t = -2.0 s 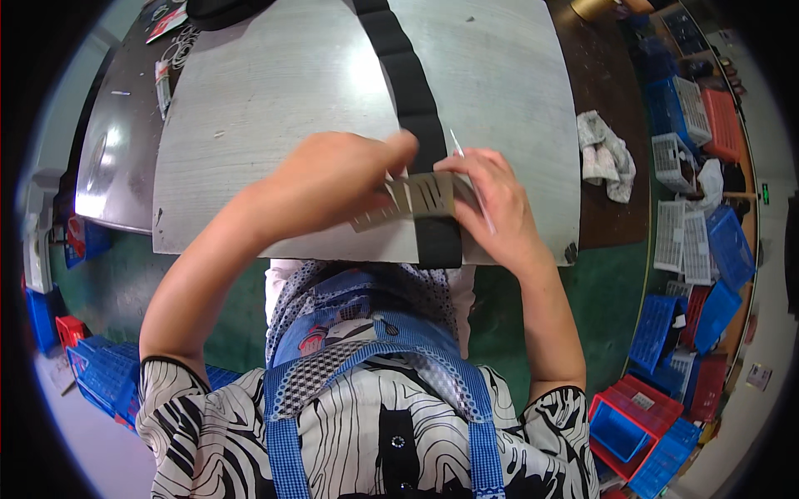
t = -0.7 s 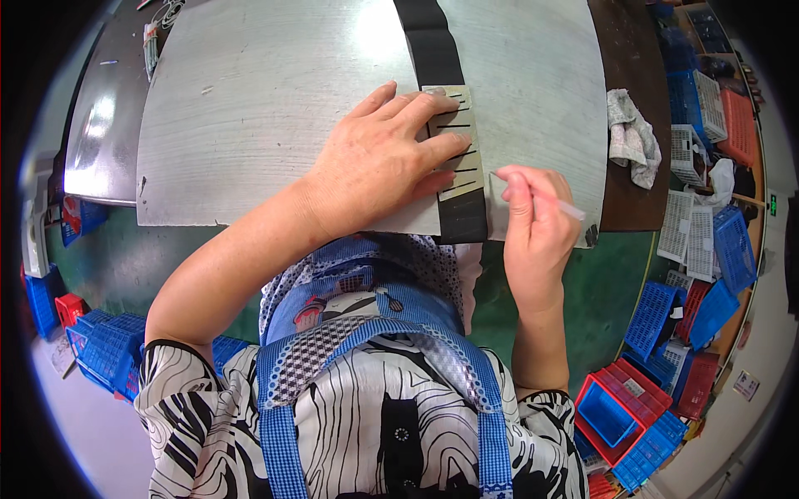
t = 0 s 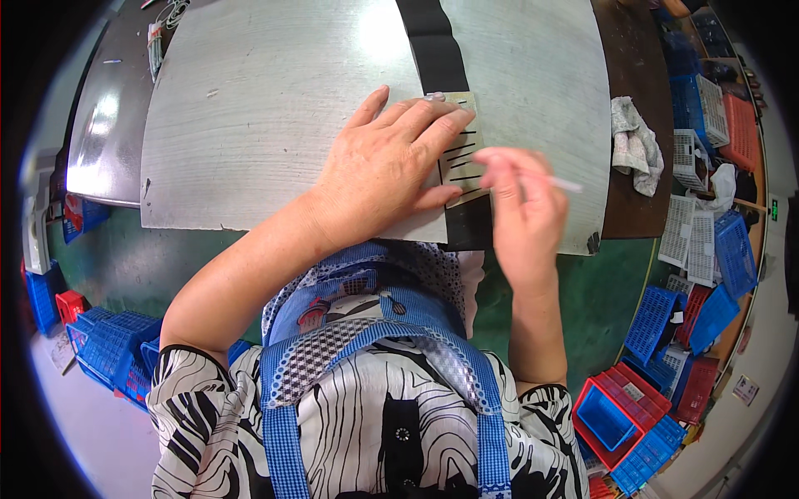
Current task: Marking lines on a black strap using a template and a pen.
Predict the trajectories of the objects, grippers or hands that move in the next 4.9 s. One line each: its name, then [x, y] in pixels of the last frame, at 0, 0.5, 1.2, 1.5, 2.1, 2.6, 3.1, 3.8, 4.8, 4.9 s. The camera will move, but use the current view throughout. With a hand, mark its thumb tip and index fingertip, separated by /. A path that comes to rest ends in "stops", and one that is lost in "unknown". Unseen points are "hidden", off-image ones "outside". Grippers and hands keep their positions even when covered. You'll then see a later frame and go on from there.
slotted tan template: [457, 148] [459, 147] [459, 147] [459, 148] [471, 151] [477, 150] [475, 154] [453, 53] [469, 130] [468, 130]
thin translucent pen: [529, 175] [534, 153] [532, 119] [525, 111] [509, 98] [548, 116] [552, 123] [478, 206] [526, 199] [534, 196]
long black strap: [443, 77] [443, 77] [443, 77] [443, 77] [484, 73] [486, 85] [477, 86] [460, 131] [458, 69] [458, 69]
left hand: [447, 186]/[472, 115] [446, 186]/[462, 101] [443, 190]/[458, 94] [444, 194]/[456, 127] [452, 189]/[455, 152] [447, 184]/[460, 145] [456, 161]/[467, 141] [434, 75]/[454, 57] [448, 165]/[479, 139] [448, 166]/[478, 140]
right hand: [490, 161]/[479, 164] [501, 137]/[496, 138] [498, 105]/[488, 112] [487, 102]/[481, 108] [479, 88]/[471, 99] [525, 102]/[514, 109] [543, 114]/[528, 116] [453, 215]/[460, 185] [508, 179]/[494, 179] [512, 176]/[500, 175]

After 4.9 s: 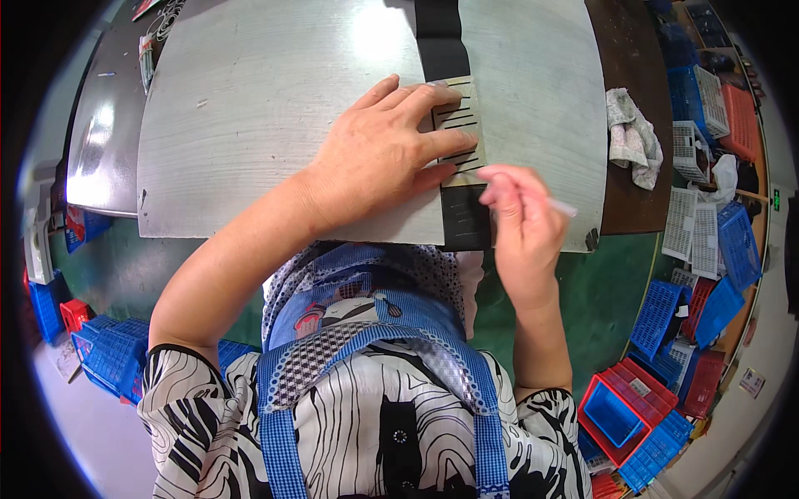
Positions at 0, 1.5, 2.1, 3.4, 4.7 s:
slotted tan template: [457, 128] [457, 133] [460, 130] [379, 147] [288, 125]
thin translucent pen: [527, 193] [514, 130] [505, 102] [484, 50] hidden
long black strap: [446, 67] [446, 67] [446, 67] [437, 99] [496, 154]
left hand: [438, 166]/[468, 138] [444, 172]/[455, 90] [443, 176]/[455, 135] [380, 211]/[379, 139] [499, 111]/[501, 76]
right hand: [503, 174]/[491, 174] [491, 114]/[482, 120] [487, 88]/[480, 96] [428, 73]/[466, 36] [493, 115]/[511, 87]

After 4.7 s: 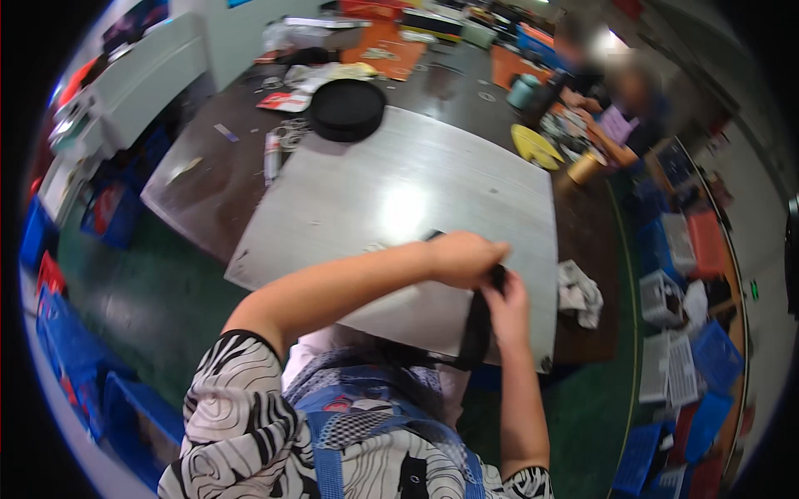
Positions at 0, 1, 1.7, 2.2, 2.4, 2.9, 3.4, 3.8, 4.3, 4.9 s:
thin translucent pen: hidden [484, 387] [514, 385] [387, 352] [395, 382] [559, 361] [364, 348] [377, 387] [466, 401] [375, 362]
long black strap: [481, 312] [440, 387] [395, 366] [366, 367] [376, 405] [423, 391] [321, 379] [344, 394] [365, 403] [344, 381]
left hand: [485, 282]/[488, 259] [394, 409]/[382, 399] [295, 369]/[294, 360] [355, 379]/[355, 373] [349, 421]/[344, 411] [263, 391]/[261, 389] [342, 375]/[349, 376] [319, 398]/[317, 402] [280, 398]/[272, 403] [333, 384]/[338, 392]
right hand: [481, 286]/[494, 267] [467, 406]/[483, 396] [504, 383]/[512, 376] [362, 379]/[376, 365] [392, 416]/[407, 411] [527, 387]/[545, 383] [337, 382]/[356, 353] [367, 407]/[388, 400] [437, 414]/[458, 409] [344, 383]/[367, 368]

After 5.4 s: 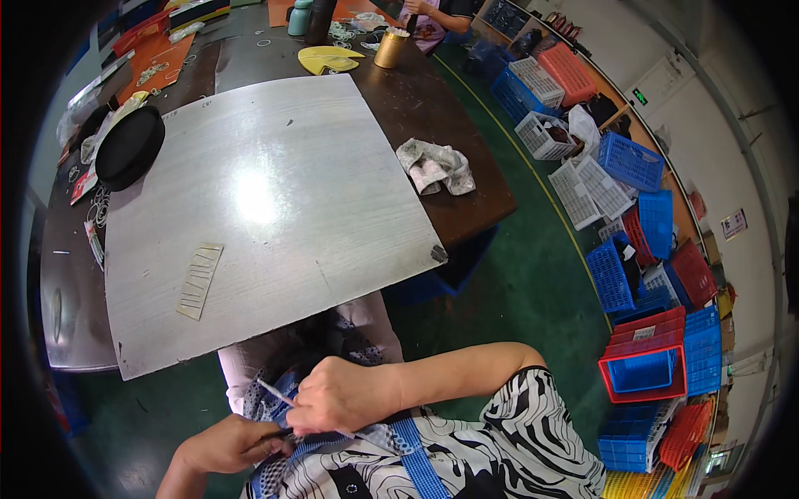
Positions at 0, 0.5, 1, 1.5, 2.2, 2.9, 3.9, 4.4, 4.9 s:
slotted tan template: [200, 281] [200, 281] [200, 281] [200, 281] [200, 281] [200, 281] [182, 283] [171, 281] [222, 243]
thin translucent pen: [300, 407] [295, 379] [271, 362] [340, 400] [317, 317] [304, 244] [339, 268] [343, 276] [340, 296]
long black strap: [287, 434] [255, 400] [237, 381] [263, 438] [275, 184] [226, 220] [245, 237] stops
left hand: [280, 450]/[283, 452] [257, 412]/[255, 389] [250, 393]/[242, 367] [271, 441]/[242, 446] [296, 272]/[297, 237] [205, 197]/[220, 177] [172, 299]/[184, 259] [175, 298]/[162, 265] [224, 258]/[220, 232]
right hand: [303, 434]/[313, 417] [284, 401]/[299, 390] [266, 393]/[260, 378] [337, 432]/[344, 421] [262, 52]/[284, 38] [289, 265]/[277, 256] [314, 292]/[307, 280] [318, 299]/[306, 287] [317, 318]/[304, 305]

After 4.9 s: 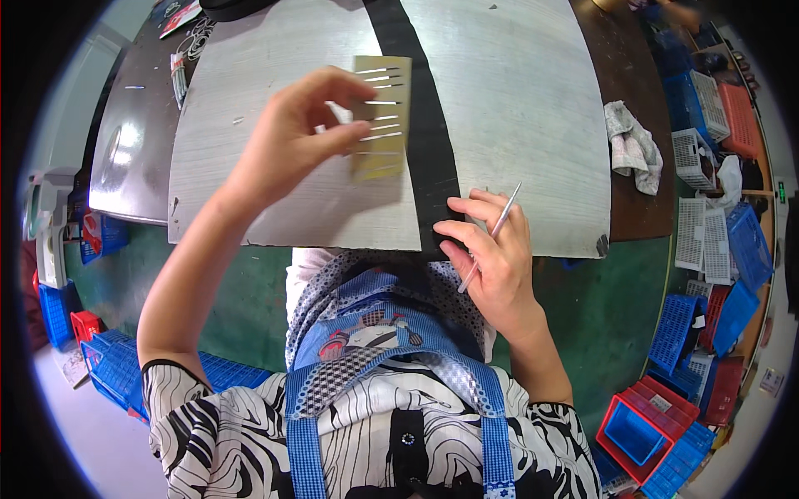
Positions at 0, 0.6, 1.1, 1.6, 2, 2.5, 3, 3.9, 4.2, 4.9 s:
slotted tan template: [380, 117] [435, 137] [435, 143] [433, 141] [433, 141] [432, 141] [437, 140] [434, 140] [434, 141] [446, 142]
thin translucent pen: [491, 237] [497, 246] [486, 203] [519, 154] [483, 151] [516, 129] [478, 120] [461, 102] [446, 92] [512, 97]
long black strap: [428, 137] [428, 137] [428, 137] [428, 137] [428, 137] [428, 137] [428, 137] [428, 137] [403, 59] [442, 70]
left hand: [366, 132]/[371, 97] [417, 169]/[439, 125] [423, 170]/[440, 131] [430, 179]/[441, 125] [431, 179]/[435, 104] [434, 181]/[428, 99] [433, 181]/[438, 145] [432, 186]/[432, 157] [432, 186]/[430, 163] [436, 180]/[433, 159]
right hand: [449, 244]/[446, 227] [448, 250]/[455, 222] [451, 191]/[451, 193] [479, 149]/[474, 154] [462, 139]/[457, 147] [484, 122]/[476, 132] [463, 111]/[457, 121] [438, 97]/[440, 105] [426, 85]/[430, 93] [482, 87]/[479, 98]

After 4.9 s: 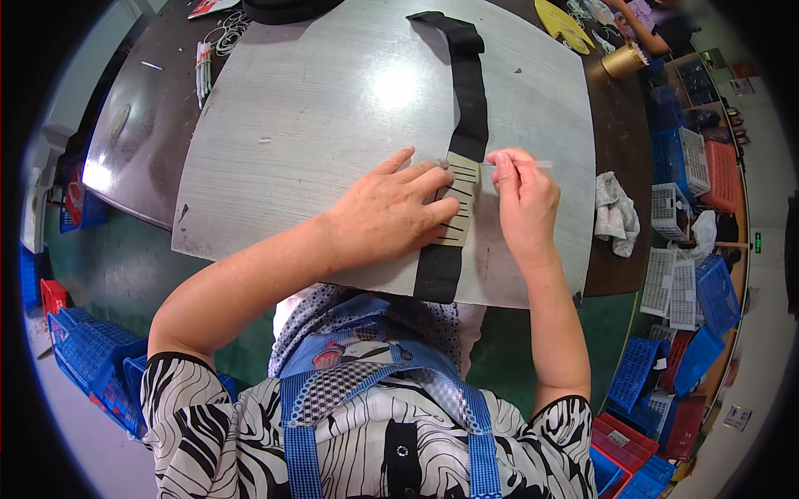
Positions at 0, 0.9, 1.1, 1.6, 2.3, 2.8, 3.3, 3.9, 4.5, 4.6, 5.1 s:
slotted tan template: [457, 201] [462, 229] [445, 223] [416, 163] [458, 220] [455, 225] stops
thin translucent pen: [518, 163] [492, 174] [487, 163] [496, 258] [496, 292] [526, 266] [502, 263] [497, 228] [495, 209] [514, 200] [495, 186]
long black strap: [471, 140] [471, 135] [456, 118] [449, 198] [431, 168] stops
left hand: [439, 229]/[439, 210] [446, 218]/[459, 210] [441, 211]/[453, 202] [409, 189]/[425, 166] [440, 255]/[461, 223] [442, 259]/[463, 224] [447, 262]/[459, 206] [445, 263]/[455, 191] [441, 266]/[447, 230] [440, 267]/[443, 236] [446, 270]/[445, 244]
right hand: [494, 151]/[488, 158] [490, 160]/[480, 155] [476, 169]/[462, 154] [470, 266]/[476, 252] [470, 286]/[480, 280] [492, 257]/[487, 254] [484, 248]/[480, 247] [477, 217]/[472, 220] [475, 201]/[471, 206] [484, 193]/[478, 199] [472, 178]/[468, 182]

